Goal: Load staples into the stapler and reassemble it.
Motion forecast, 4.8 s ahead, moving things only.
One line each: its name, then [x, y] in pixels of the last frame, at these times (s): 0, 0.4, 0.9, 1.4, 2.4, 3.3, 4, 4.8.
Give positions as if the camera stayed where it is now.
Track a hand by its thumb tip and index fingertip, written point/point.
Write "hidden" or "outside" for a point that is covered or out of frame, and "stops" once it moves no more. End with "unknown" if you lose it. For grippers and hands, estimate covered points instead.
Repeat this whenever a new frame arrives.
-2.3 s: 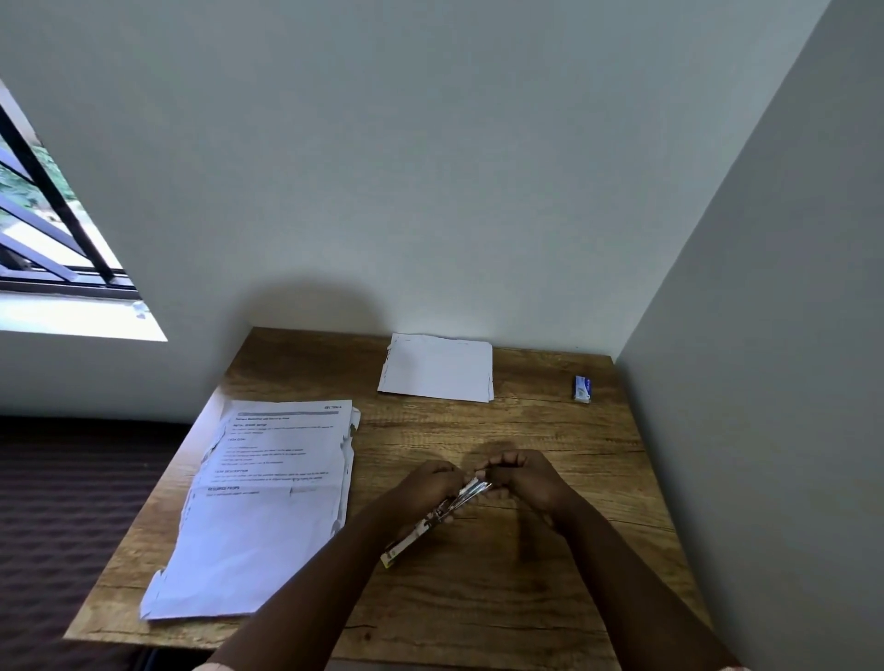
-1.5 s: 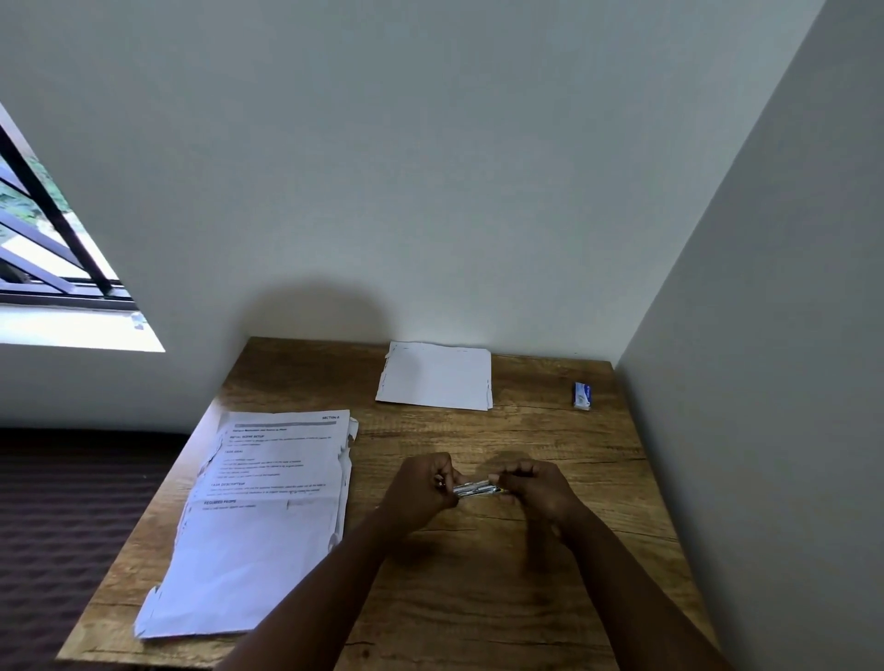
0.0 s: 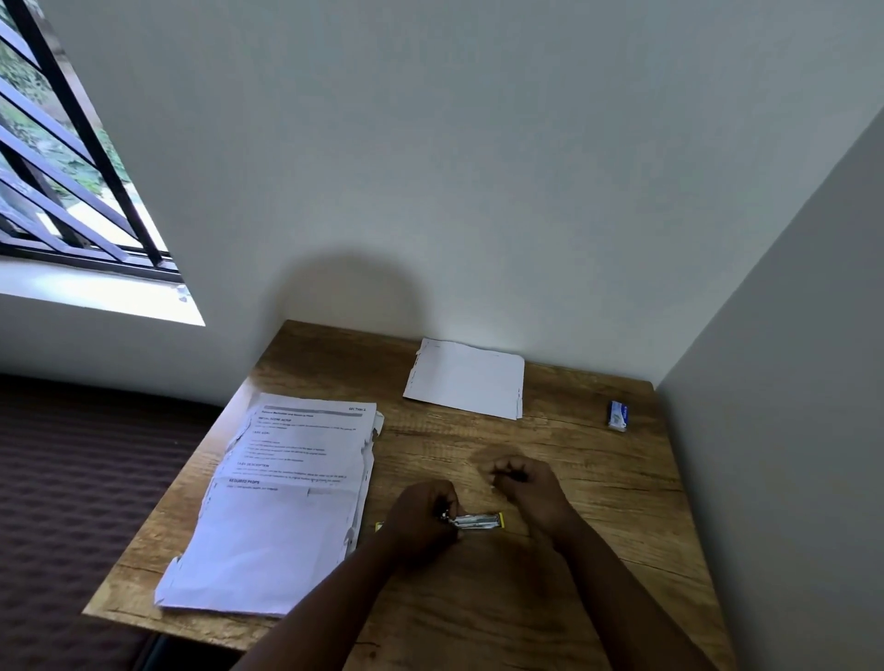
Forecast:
left hand: [462, 535]/[456, 519] [461, 536]/[454, 517] [458, 534]/[452, 517] [460, 536]/[452, 516] [460, 533]/[451, 517] [457, 529]/[451, 515] [458, 529]/[451, 518] [493, 546]/[464, 516]
right hand: [489, 482]/[485, 473] [472, 508]/[482, 504] [479, 511]/[482, 500] [478, 517]/[476, 503] [472, 518]/[466, 516] [474, 516]/[473, 506] [466, 505]/[478, 492] [498, 517]/[497, 508]

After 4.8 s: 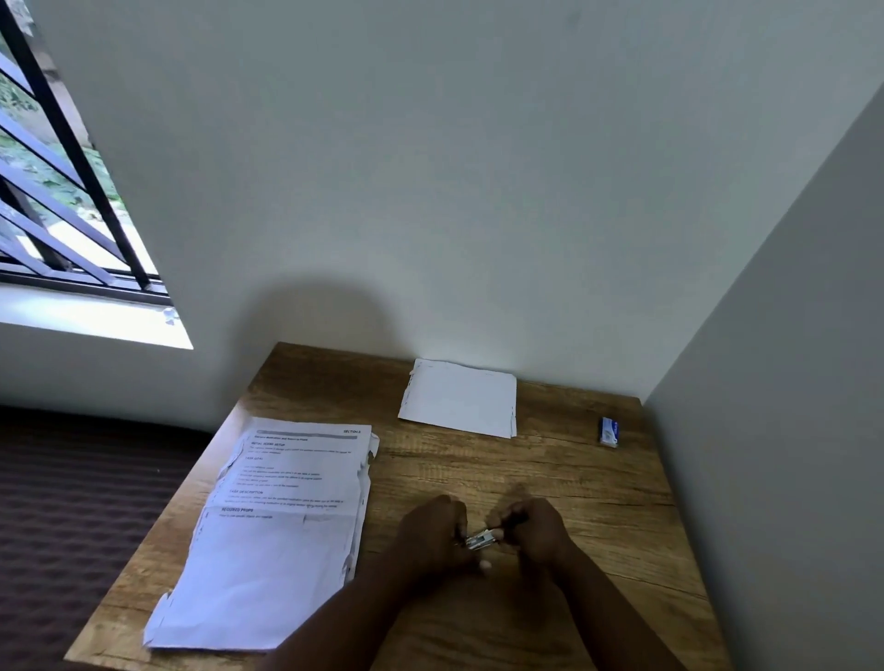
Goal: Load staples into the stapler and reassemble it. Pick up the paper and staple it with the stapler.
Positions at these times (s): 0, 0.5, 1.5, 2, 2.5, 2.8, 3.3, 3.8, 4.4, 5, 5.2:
small yellow and metal stapler: [477, 541] [488, 542] [460, 551] [450, 551] [483, 525] [483, 521] [484, 528] [482, 542] [465, 544] stops
left hand: [493, 569]/[463, 539] [513, 564]/[462, 541] [476, 538]/[466, 546] [463, 539]/[472, 542] [474, 527]/[478, 532] [484, 537]/[476, 545] [486, 552]/[475, 548] [471, 559]/[471, 543] [310, 489]/[318, 475] [237, 523]/[200, 501] [229, 515]/[215, 495]
right hand: [497, 539]/[496, 529] [515, 551]/[502, 543] [499, 535]/[494, 520] [493, 537]/[490, 523] [506, 527]/[491, 515] [494, 500]/[488, 498] [502, 544]/[492, 522] [506, 555]/[495, 530] [414, 501]/[409, 478] [343, 524]/[359, 487] [338, 521]/[357, 484]

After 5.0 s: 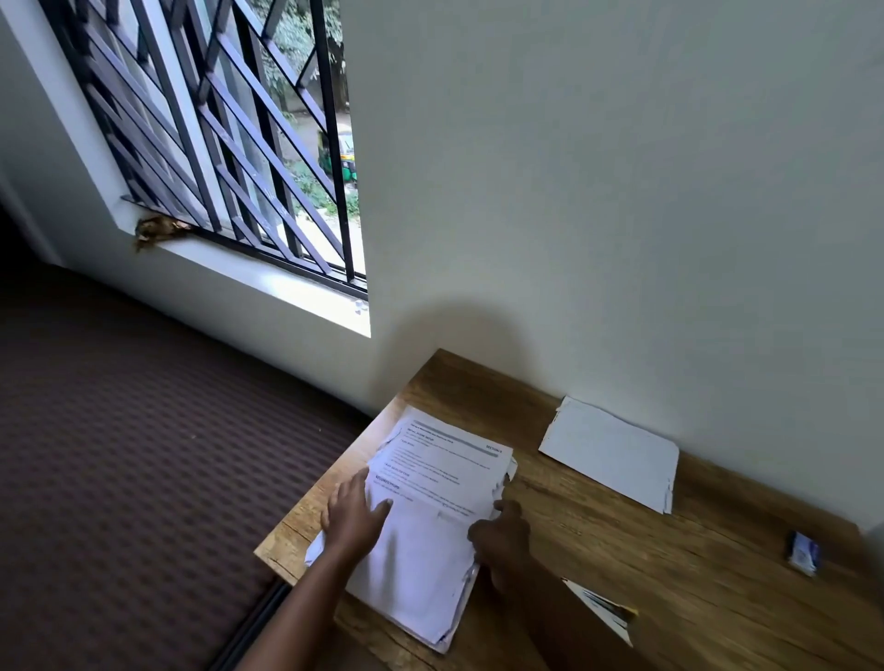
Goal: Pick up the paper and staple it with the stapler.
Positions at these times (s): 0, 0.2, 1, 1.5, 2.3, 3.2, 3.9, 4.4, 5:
printed white paper sheet: [421, 515] [422, 510] [458, 495] [568, 525] [647, 524] [648, 440] [694, 464] [678, 450] [639, 408]
left hand: [387, 497]/[362, 467] [383, 488]/[375, 466] [407, 453]/[401, 440] [537, 465]/[535, 459] [609, 465]/[608, 462] [635, 499]/[631, 497] [615, 482]/[602, 459] [621, 480]/[608, 453] [596, 451]/[585, 424]
right hand: [474, 536]/[493, 505] [470, 531]/[492, 502] [535, 489]/[537, 467] [639, 525]/[653, 520] [716, 497]/[745, 480] [663, 530]/[661, 511] [714, 536]/[725, 527] [719, 523]/[733, 506] [593, 629]/[600, 580]

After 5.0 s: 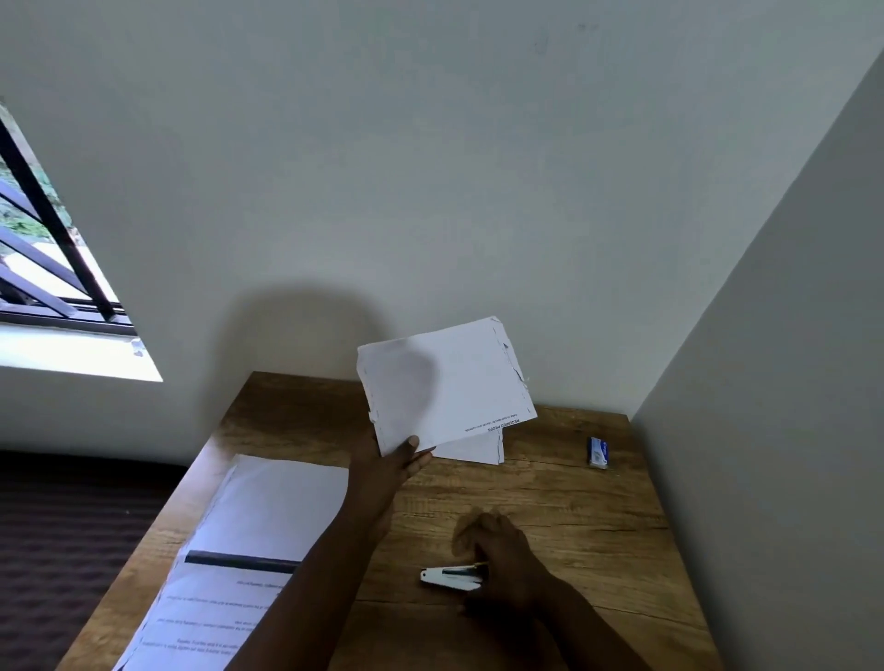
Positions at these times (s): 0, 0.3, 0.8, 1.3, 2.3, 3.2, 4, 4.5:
small yellow and metal stapler: [456, 577] [496, 527] [487, 513] [478, 499] [494, 517] [538, 509] [621, 499] [626, 492]
printed white paper sheet: [445, 385] [448, 387] [462, 391] [461, 391] [491, 412] [493, 414] [514, 482] [514, 464]
left hand: [418, 437]/[405, 414] [419, 438]/[405, 412] [432, 446]/[418, 416] [440, 452]/[426, 416] [471, 474]/[448, 430] [473, 471]/[452, 434] [463, 446]/[466, 459] [456, 431]/[460, 449]
right hand: [454, 605]/[455, 552] [487, 548]/[486, 523] [490, 461]/[462, 481] [480, 451]/[464, 455] [489, 481]/[477, 478] [532, 469]/[525, 454] [584, 465]/[589, 463] [579, 452]/[594, 456]

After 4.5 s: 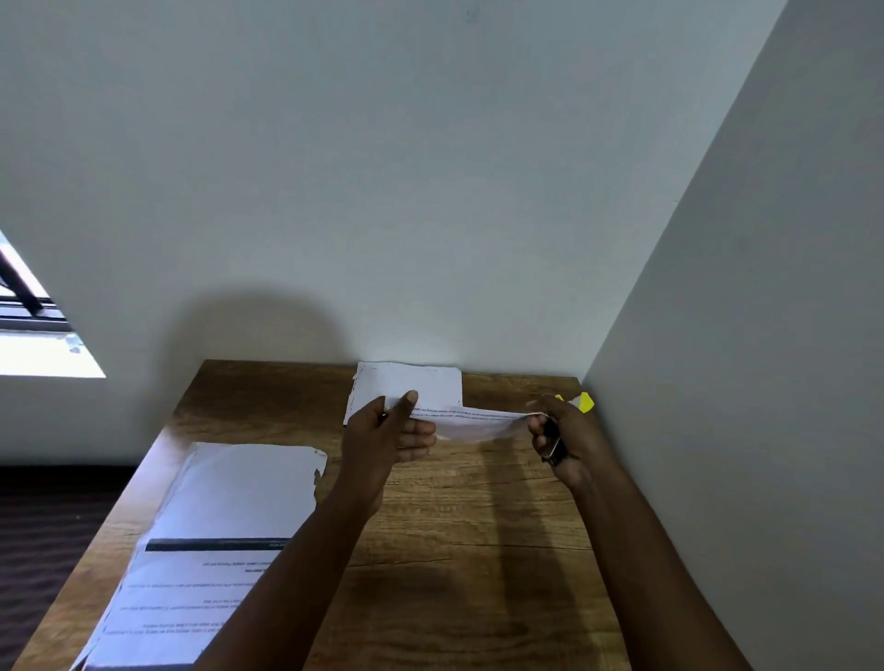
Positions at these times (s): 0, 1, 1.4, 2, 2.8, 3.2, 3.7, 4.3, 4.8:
small yellow and metal stapler: [564, 429] [462, 450] [465, 443] [466, 446] [488, 432] [566, 409] [579, 409] [580, 389] [535, 431]
printed white paper sheet: [470, 422] [462, 357] [471, 350] [487, 354] [469, 342] [471, 352] [483, 408] [476, 380] [449, 351]
left hand: [412, 394]/[418, 412] [446, 412]/[374, 359] [453, 411]/[383, 354] [457, 417]/[384, 360] [450, 407]/[390, 360] [452, 408]/[392, 359] [431, 385]/[431, 397] [426, 368]/[415, 374] [447, 393]/[360, 367]
right hand: [529, 407]/[542, 408] [468, 425]/[451, 419] [470, 433]/[464, 411] [472, 434]/[464, 424] [501, 410]/[487, 407] [531, 381]/[545, 372] [554, 387]/[567, 389] [542, 370]/[558, 362] [542, 378]/[514, 402]

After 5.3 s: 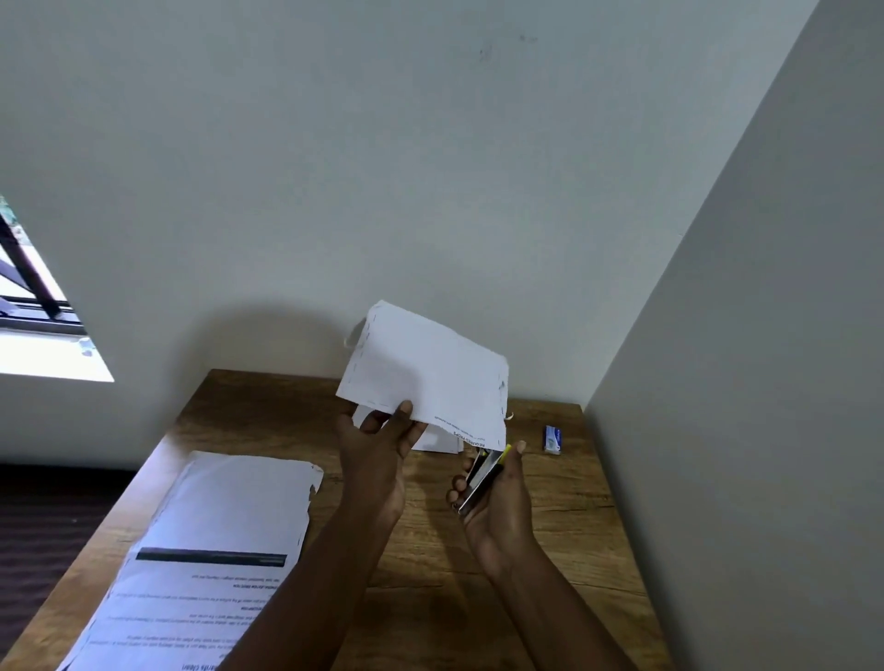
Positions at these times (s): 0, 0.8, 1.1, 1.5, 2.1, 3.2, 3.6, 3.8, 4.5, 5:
small yellow and metal stapler: [483, 479] [452, 448] [454, 447] [458, 448] [540, 433] [596, 440] [565, 472] [524, 524] [452, 576] [462, 573]
printed white paper sheet: [430, 375] [449, 365] [456, 356] [468, 350] [459, 355] [472, 418] [453, 391] [419, 405] [432, 416] [453, 432]
left hand: [410, 406]/[377, 383] [435, 409]/[426, 394] [439, 409]/[437, 406] [442, 410]/[442, 414] [426, 408]/[415, 380] [398, 390]/[414, 405] [399, 413]/[377, 384] [397, 410]/[363, 379] [400, 420]/[390, 396] [393, 433]/[394, 415]
right hand: [516, 435]/[469, 453] [464, 419]/[442, 420] [467, 417]/[444, 423] [467, 418]/[448, 422] [529, 395]/[532, 389] [567, 411]/[577, 408] [564, 425]/[548, 455] [513, 492]/[507, 512] [446, 564]/[441, 545] [515, 441]/[512, 432]

